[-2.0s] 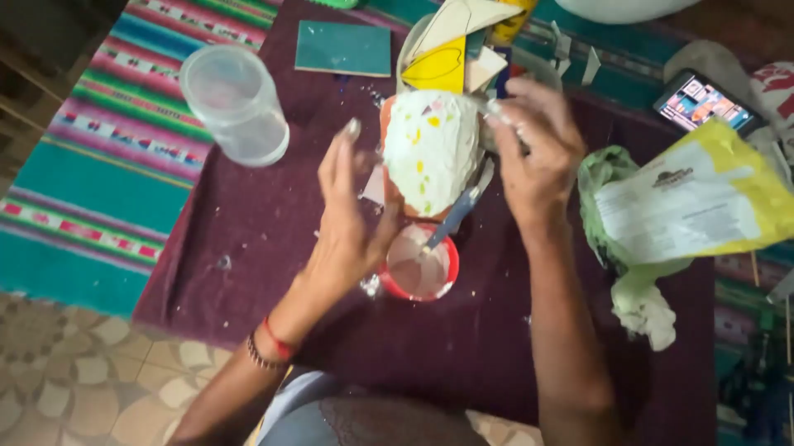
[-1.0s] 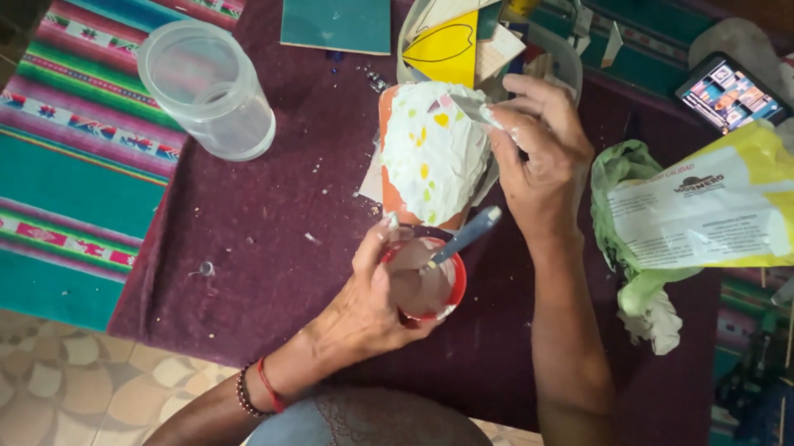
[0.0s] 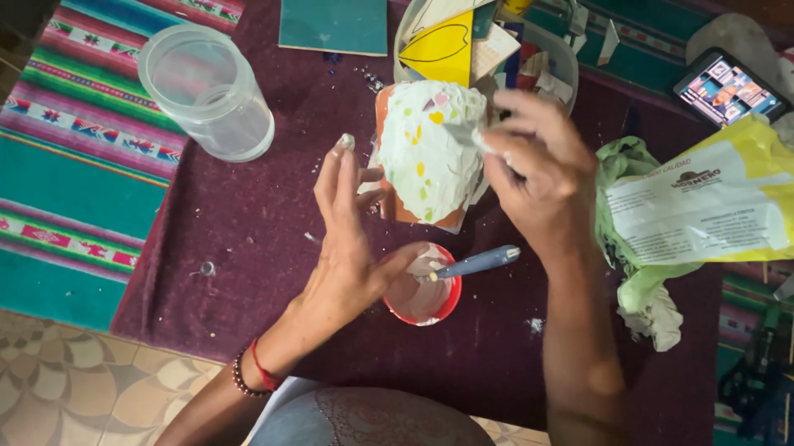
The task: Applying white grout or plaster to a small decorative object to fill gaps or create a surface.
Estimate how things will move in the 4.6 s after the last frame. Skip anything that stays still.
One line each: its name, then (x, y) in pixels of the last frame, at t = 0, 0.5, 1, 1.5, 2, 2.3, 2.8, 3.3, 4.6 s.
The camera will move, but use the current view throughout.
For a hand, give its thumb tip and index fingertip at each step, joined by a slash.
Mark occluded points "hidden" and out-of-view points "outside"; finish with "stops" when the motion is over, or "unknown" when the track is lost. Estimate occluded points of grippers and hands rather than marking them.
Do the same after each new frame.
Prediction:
plastic Visa card: (464, 134) (454, 125) (433, 177) (437, 141) (493, 116) (478, 104) (456, 155) (492, 118) (482, 161)
left hand: (429, 246)/(346, 157) (422, 229)/(353, 145) (414, 226)/(345, 149) (414, 225)/(347, 153) (416, 224)/(346, 153) (417, 226)/(344, 151) (416, 224)/(345, 153) (416, 222)/(344, 153) (405, 222)/(332, 158)
right hand: (480, 134)/(488, 128) (469, 135)/(466, 123) (457, 184)/(450, 181) (457, 147)/(452, 140) (492, 120)/(500, 121) (489, 116)/(491, 105) (474, 169)/(476, 155) (500, 131)/(515, 129) (476, 180)/(494, 172)

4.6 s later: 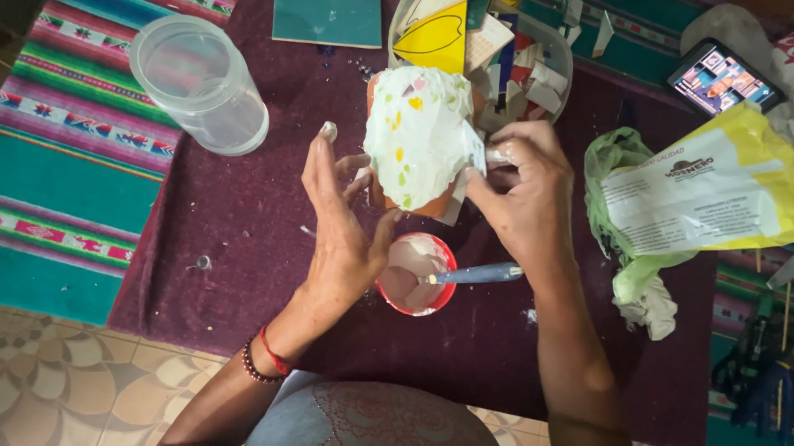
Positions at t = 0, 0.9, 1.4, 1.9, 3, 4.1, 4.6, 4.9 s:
plastic Visa card: (475, 147) (426, 174) (428, 176) (452, 176) (421, 194) (429, 135) (442, 132) (434, 139)
right hand: (469, 167)/(486, 159) (432, 191)/(437, 185) (434, 193)/(436, 177) (452, 194)/(469, 192) (428, 201)/(439, 196) (452, 140)/(453, 128) (463, 135)/(471, 128) (460, 142)/(458, 134)

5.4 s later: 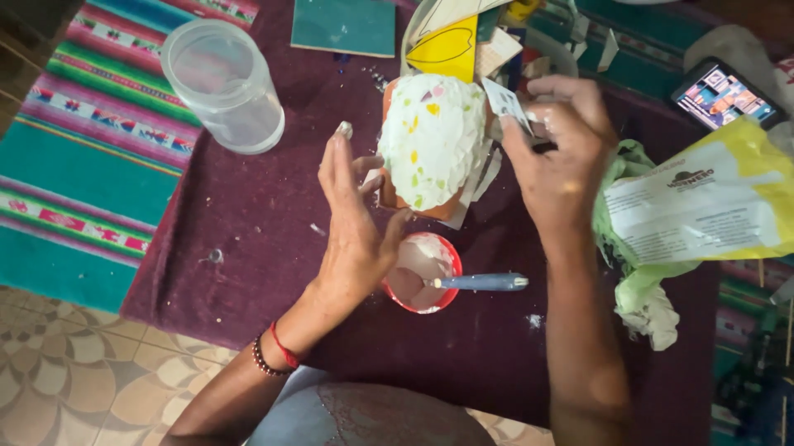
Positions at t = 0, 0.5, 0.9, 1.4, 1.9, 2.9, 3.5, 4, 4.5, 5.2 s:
plastic Visa card: (505, 104) (449, 154) (476, 99) (438, 163) (455, 112) (433, 125) (446, 100) (433, 162) (451, 126) (480, 130)
right hand: (505, 112)/(519, 111) (462, 157)/(462, 161) (480, 94)/(478, 102) (458, 172)/(451, 169) (474, 119)/(470, 121) (452, 131)/(446, 136) (466, 107)/(461, 110) (457, 170)/(449, 168) (467, 136)/(462, 137) (487, 131)/(485, 132)

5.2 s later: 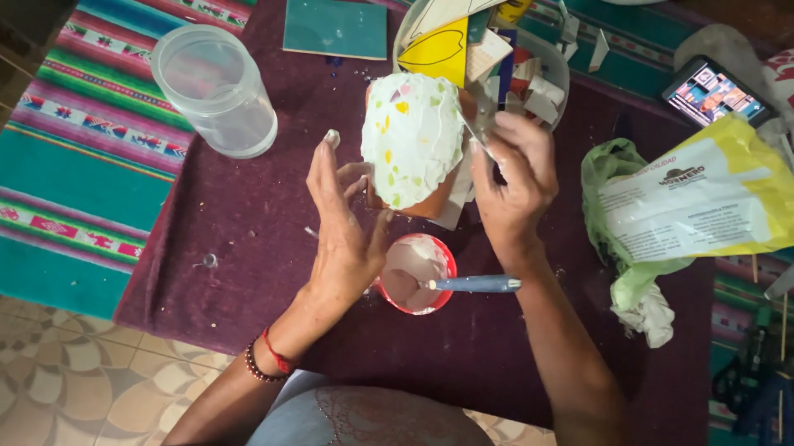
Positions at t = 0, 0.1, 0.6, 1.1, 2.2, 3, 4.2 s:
plastic Visa card: (473, 133) (463, 134) (439, 180) (427, 184) (428, 176) (431, 164) (433, 265)
terracotta mosaic pot covered in white grout: (414, 144) (414, 144) (415, 144) (416, 143) (414, 145) (412, 145) (427, 177)
left hand: (390, 210)/(321, 146) (390, 210)/(321, 146) (390, 209)/(321, 147) (391, 211)/(322, 147) (391, 212)/(322, 148) (391, 213)/(324, 148) (398, 213)/(329, 167)
right hand: (479, 133)/(478, 134) (472, 136)/(468, 139) (435, 197)/(441, 190) (436, 207)/(437, 203) (441, 189)/(442, 186) (442, 171)/(447, 170) (454, 270)/(443, 256)

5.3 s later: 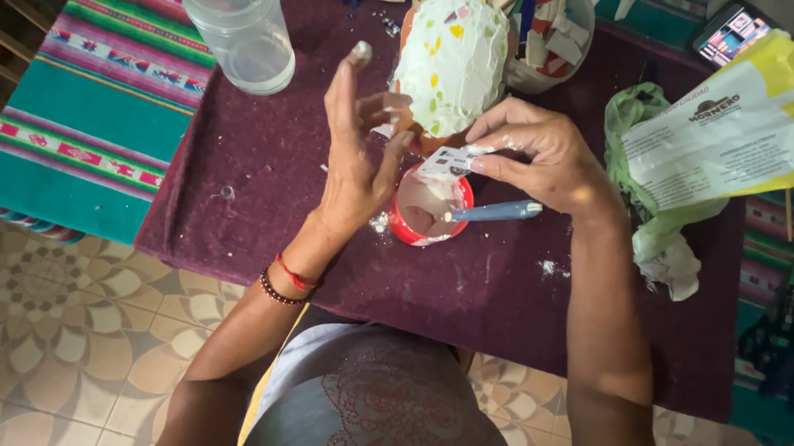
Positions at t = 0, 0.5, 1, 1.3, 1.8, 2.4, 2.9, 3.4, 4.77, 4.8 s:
plastic Visa card: (447, 165) (450, 156) (451, 152) (440, 145) (450, 176) (436, 168) (438, 162) (445, 160) (429, 138) (430, 138)
left hand: (405, 125)/(344, 68) (429, 138)/(374, 62) (431, 147)/(368, 64) (420, 136)/(346, 42) (411, 189)/(415, 177) (416, 195)/(403, 192) (421, 185)/(372, 178) (428, 186)/(379, 171) (408, 159)/(346, 130) (407, 159)/(347, 130)
right hand: (472, 167)/(464, 149) (473, 161)/(469, 141) (482, 155)/(482, 138) (509, 171)/(508, 172) (484, 235)/(459, 206) (511, 217)/(499, 165) (432, 220)/(446, 173) (435, 209)/(444, 163) (397, 236)/(411, 200) (399, 238)/(411, 204)

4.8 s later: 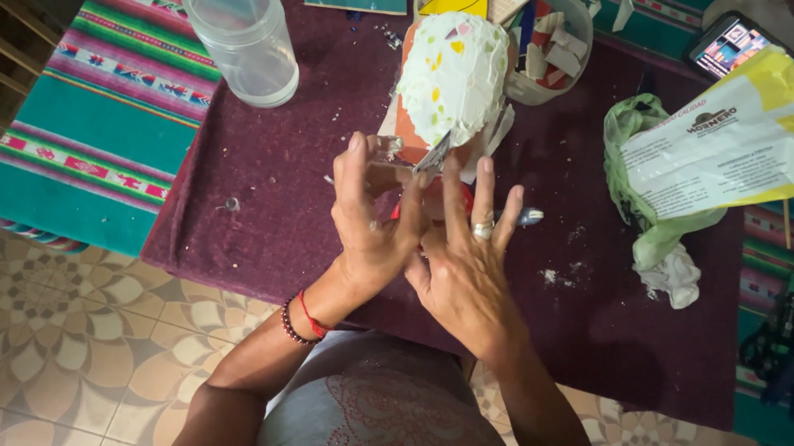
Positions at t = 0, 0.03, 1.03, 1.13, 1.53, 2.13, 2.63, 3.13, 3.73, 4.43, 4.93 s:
plastic Visa card: (434, 154) (434, 153) (455, 196) (457, 205) (456, 206) (502, 165) (510, 179) (513, 189) (487, 187) (482, 177) (479, 178)
left hand: (413, 172)/(353, 147) (412, 172)/(354, 147) (427, 273)/(445, 275) (434, 277)/(448, 298) (429, 289)/(435, 298) (398, 185)/(370, 185) (453, 204)/(509, 144) (485, 165)/(514, 153) (460, 163)/(491, 150) (461, 139)/(483, 111) (424, 119)/(444, 68)
right hand: (402, 248)/(415, 212) (404, 250)/(415, 215) (503, 195)/(502, 178) (512, 206)/(484, 183) (483, 205)/(485, 165) (543, 159)/(596, 120) (536, 181)/(543, 127) (507, 186)/(565, 121) (498, 180)/(547, 120) (501, 179)/(518, 129) (504, 186)/(513, 127)

